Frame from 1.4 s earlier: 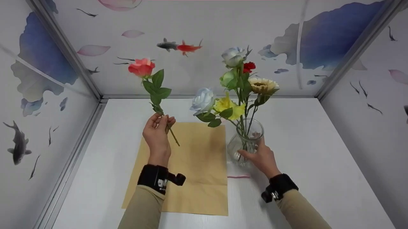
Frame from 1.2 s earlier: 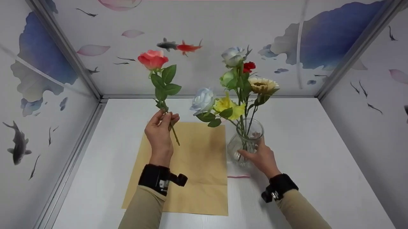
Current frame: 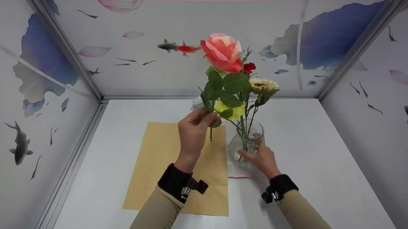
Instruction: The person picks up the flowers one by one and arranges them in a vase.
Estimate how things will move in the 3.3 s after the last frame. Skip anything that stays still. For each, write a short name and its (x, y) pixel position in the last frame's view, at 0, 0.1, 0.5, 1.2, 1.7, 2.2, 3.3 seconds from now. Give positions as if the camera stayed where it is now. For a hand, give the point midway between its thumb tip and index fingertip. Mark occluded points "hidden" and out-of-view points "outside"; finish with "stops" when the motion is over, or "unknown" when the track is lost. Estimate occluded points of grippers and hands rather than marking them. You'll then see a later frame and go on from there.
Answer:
coral pink rose with leafy stem: (220, 83) (228, 85) (244, 89) (264, 91) (267, 90) (270, 102) (266, 122)
left hand: (217, 113) (221, 114) (234, 116) (252, 116) (255, 115) (253, 123) unknown

